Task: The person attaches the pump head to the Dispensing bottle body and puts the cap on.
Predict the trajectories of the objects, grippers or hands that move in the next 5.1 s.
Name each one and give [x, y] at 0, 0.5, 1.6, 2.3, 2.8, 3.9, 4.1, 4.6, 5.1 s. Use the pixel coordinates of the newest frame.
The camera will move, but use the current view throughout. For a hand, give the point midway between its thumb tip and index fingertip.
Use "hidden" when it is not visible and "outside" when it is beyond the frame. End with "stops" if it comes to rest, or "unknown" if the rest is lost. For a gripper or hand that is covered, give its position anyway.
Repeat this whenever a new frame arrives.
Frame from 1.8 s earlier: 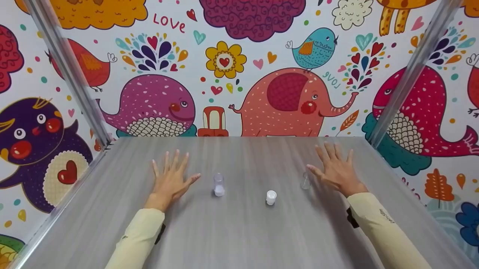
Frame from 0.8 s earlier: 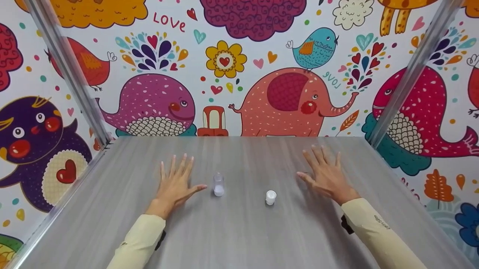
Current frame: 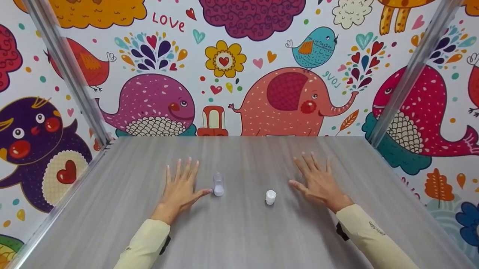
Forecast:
white pump head: [270, 197] [270, 197] [270, 197] [271, 196] [271, 196] [271, 196] [271, 196] [272, 193] [273, 187]
left hand: [205, 180] [210, 183] [218, 186] stops
right hand: [292, 175] [286, 181] [274, 194] [270, 199] [268, 198] [268, 202] [269, 202] [269, 198] [270, 192]

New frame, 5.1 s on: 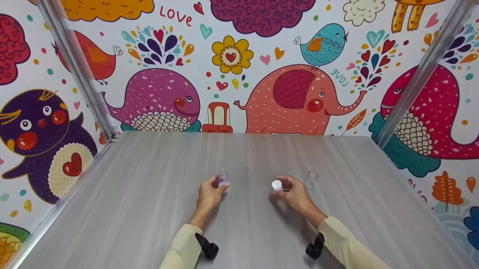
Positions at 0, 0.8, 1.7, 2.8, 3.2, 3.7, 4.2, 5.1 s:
white pump head: [277, 185] [276, 175] [273, 169] [270, 166] [267, 165] [262, 164] [258, 164] [251, 164]
right hand: [274, 190] [276, 181] [271, 174] [266, 171] [264, 169] [260, 169] [255, 169] [248, 169]

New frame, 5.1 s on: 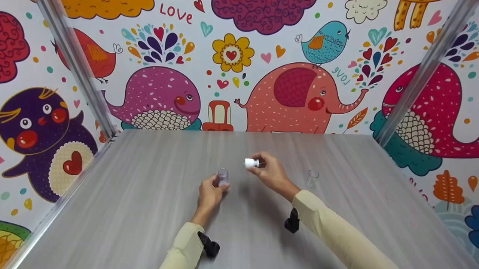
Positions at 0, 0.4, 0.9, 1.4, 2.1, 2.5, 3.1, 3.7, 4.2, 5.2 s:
white pump head: [251, 163] [249, 162] [244, 161] [239, 160] [233, 160] [228, 160] [224, 162] stops
right hand: [248, 168] [245, 167] [242, 166] [237, 164] [231, 164] [227, 163] [222, 166] [220, 169] stops

